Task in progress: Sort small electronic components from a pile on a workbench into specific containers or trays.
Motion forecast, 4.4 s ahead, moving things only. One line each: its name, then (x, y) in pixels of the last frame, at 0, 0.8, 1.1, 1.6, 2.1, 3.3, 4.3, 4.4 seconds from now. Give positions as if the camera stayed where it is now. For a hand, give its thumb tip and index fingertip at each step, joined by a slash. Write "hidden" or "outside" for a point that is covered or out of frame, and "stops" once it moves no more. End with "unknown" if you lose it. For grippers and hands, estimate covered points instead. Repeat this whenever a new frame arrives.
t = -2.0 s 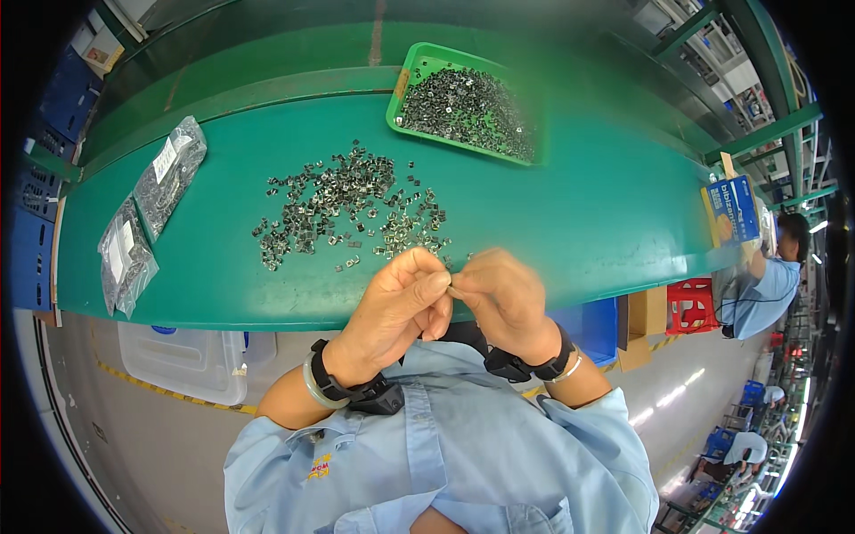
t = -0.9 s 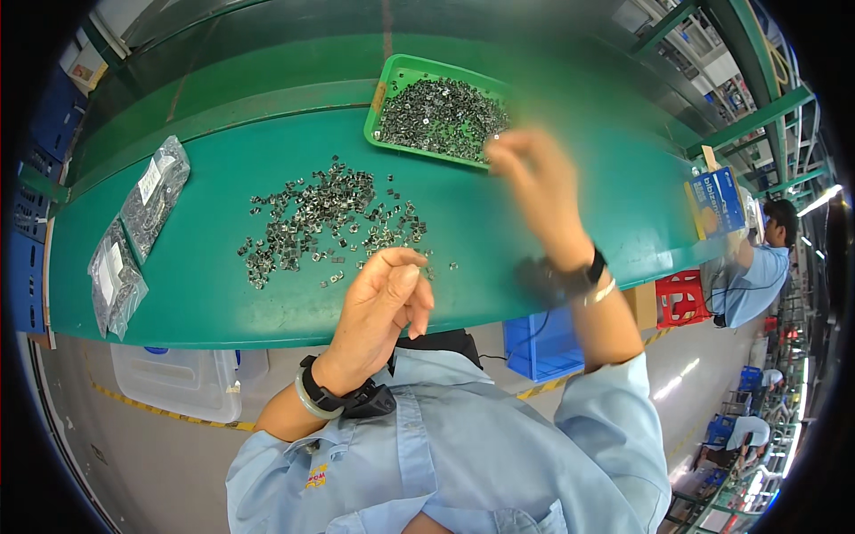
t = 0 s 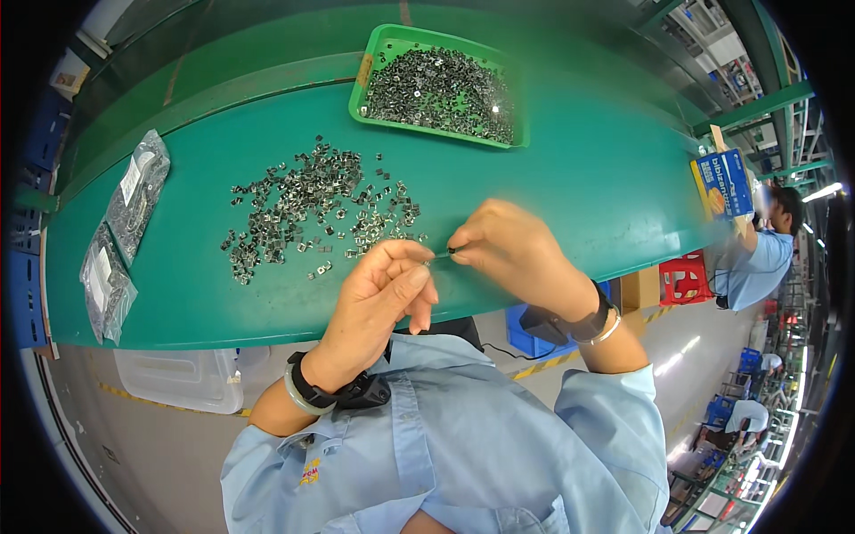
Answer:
small black metal component: (450, 251) (429, 269) (427, 275) (432, 273) (432, 276) (443, 285) (442, 277) (443, 274)
left hand: (416, 267)/(427, 258) (411, 263)/(433, 269) (410, 264)/(428, 272) (414, 266)/(431, 273) (415, 269)/(429, 278) (423, 278)/(433, 288) (423, 269)/(432, 283) (423, 266)/(431, 280)
right hand: (462, 261)/(458, 246) (436, 278)/(438, 260) (439, 282)/(439, 267) (442, 280)/(447, 271) (442, 284)/(445, 273) (446, 290)/(453, 280) (444, 283)/(450, 276) (443, 282)/(449, 275)

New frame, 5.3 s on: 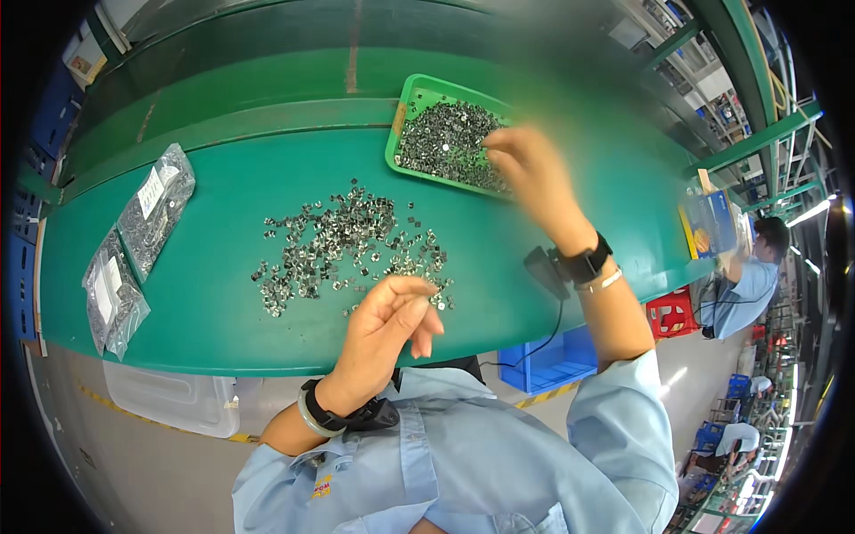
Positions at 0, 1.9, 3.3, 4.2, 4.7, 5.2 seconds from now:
pile of small metal components: (347, 247) (347, 247) (347, 247) (371, 259) (365, 270) (379, 265)
right hand: (496, 159)/(489, 150) (515, 272)/(512, 252) (496, 298)/(484, 276) (500, 317)/(487, 305) (509, 309)/(500, 300) (507, 302)/(498, 297)

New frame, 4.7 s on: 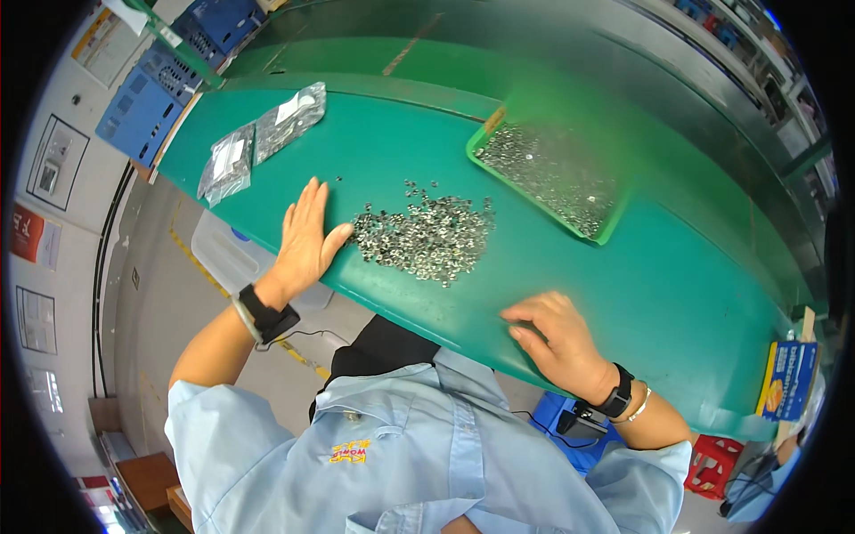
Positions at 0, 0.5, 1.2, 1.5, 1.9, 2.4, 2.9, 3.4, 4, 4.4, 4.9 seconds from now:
pile of small metal components: (423, 238) (435, 238) (451, 240) (450, 239) (448, 238) (440, 236) stops
right hand: (517, 333)/(510, 317) (521, 327)/(513, 316) (487, 262)/(483, 217) (462, 312)/(459, 254) (482, 253)/(485, 204) (495, 294)/(505, 243) (495, 272)/(509, 235) (530, 251)/(531, 235) (519, 228)/(523, 220) (500, 225)/(506, 219) (496, 229)/(501, 219)

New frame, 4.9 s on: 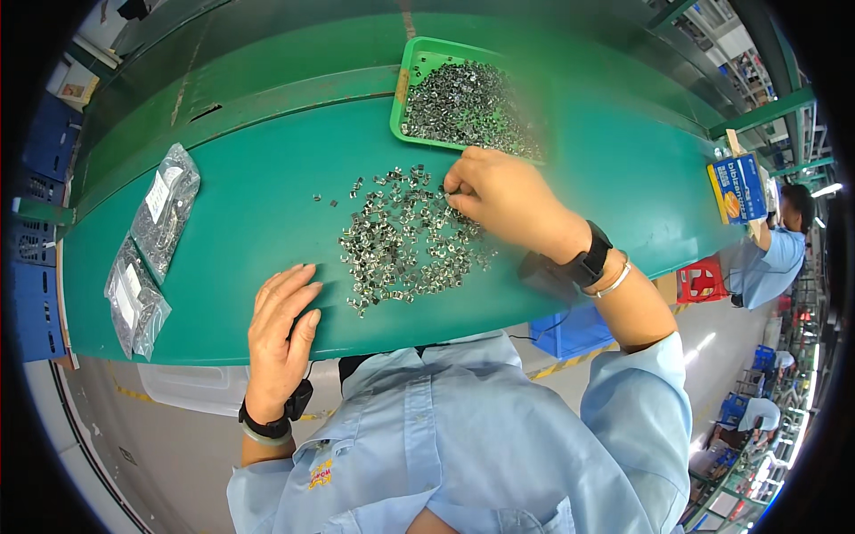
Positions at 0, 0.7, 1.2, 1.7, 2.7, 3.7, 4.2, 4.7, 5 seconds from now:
small black metal component: (448, 195) (419, 231) (432, 229) (431, 223) hidden hidden hidden hidden hidden
left hand: (319, 314)/(318, 288) (414, 233)/(421, 229) (420, 230)/(426, 232) (412, 225)/(419, 227) (399, 231)/(403, 201) (447, 328)/(479, 272) (442, 327)/(476, 276) (419, 356)/(439, 303) (445, 345)/(463, 319)
right hand: (461, 198)/(460, 186) (443, 238)/(431, 225) (447, 236)/(447, 217) (447, 233)/(446, 218) (483, 212)/(471, 196) (531, 253)/(514, 236) (523, 271)/(512, 260) (554, 256)/(551, 244) (546, 264)/(547, 252)

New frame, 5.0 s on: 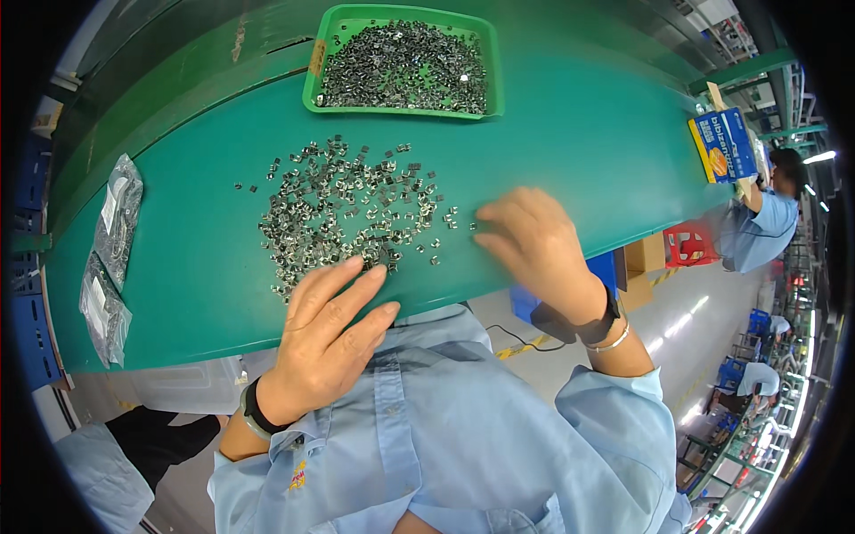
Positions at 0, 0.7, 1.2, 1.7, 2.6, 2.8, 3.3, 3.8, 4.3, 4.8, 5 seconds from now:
small black metal component: (473, 226) (435, 259) (426, 252) (427, 251) (429, 252) (427, 256) (432, 259) (428, 266) (425, 277) (432, 266) (433, 266)
left hand: (377, 331)/(387, 301) (420, 269)/(437, 257) (410, 250)/(427, 254) (409, 245)/(430, 249) (411, 248)/(422, 256) (410, 253)/(417, 261) (417, 254)/(415, 266) (406, 259)/(415, 269) (405, 269)/(410, 275) (411, 259)/(419, 272) (411, 255)/(421, 270)
right hand: (495, 232)/(494, 218) (448, 268)/(452, 253) (434, 263)/(441, 249) (436, 259)/(443, 245) (437, 261)/(441, 249) (433, 268)/(439, 256) (439, 266)/(444, 255) (434, 275)/(442, 260) (432, 285)/(438, 277) (442, 274)/(445, 269) (441, 273)/(444, 265)

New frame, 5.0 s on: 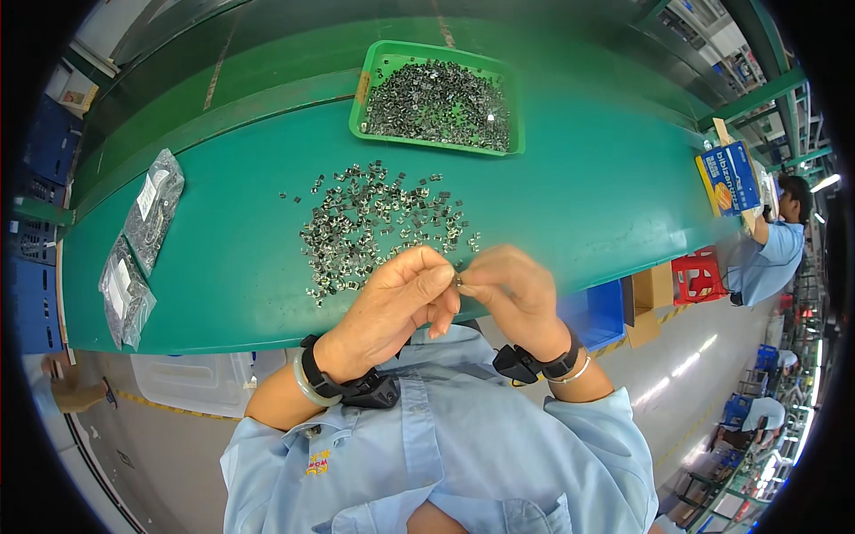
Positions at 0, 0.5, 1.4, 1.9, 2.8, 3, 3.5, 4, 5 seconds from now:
small black metal component: (458, 280) (475, 210) hidden hidden hidden hidden hidden hidden hidden
small black metal component: hidden (470, 246) (474, 244) (434, 272) (431, 268) (429, 267) (422, 262) (430, 260) (433, 262)
left hand: (440, 268)/(448, 283) (423, 257)/(440, 265) (415, 278)/(429, 277) (419, 264)/(442, 270) (414, 254)/(430, 271) (413, 255)/(429, 272) (404, 248)/(428, 269) (411, 250)/(429, 263) (414, 252)/(428, 269)
right hand: (464, 288)/(467, 280) (482, 213)/(485, 207) (486, 251)/(484, 235) (444, 282)/(443, 262) (440, 275)/(444, 264) (439, 276)/(443, 262) (431, 272)/(434, 258) (443, 269)/(446, 255) unknown

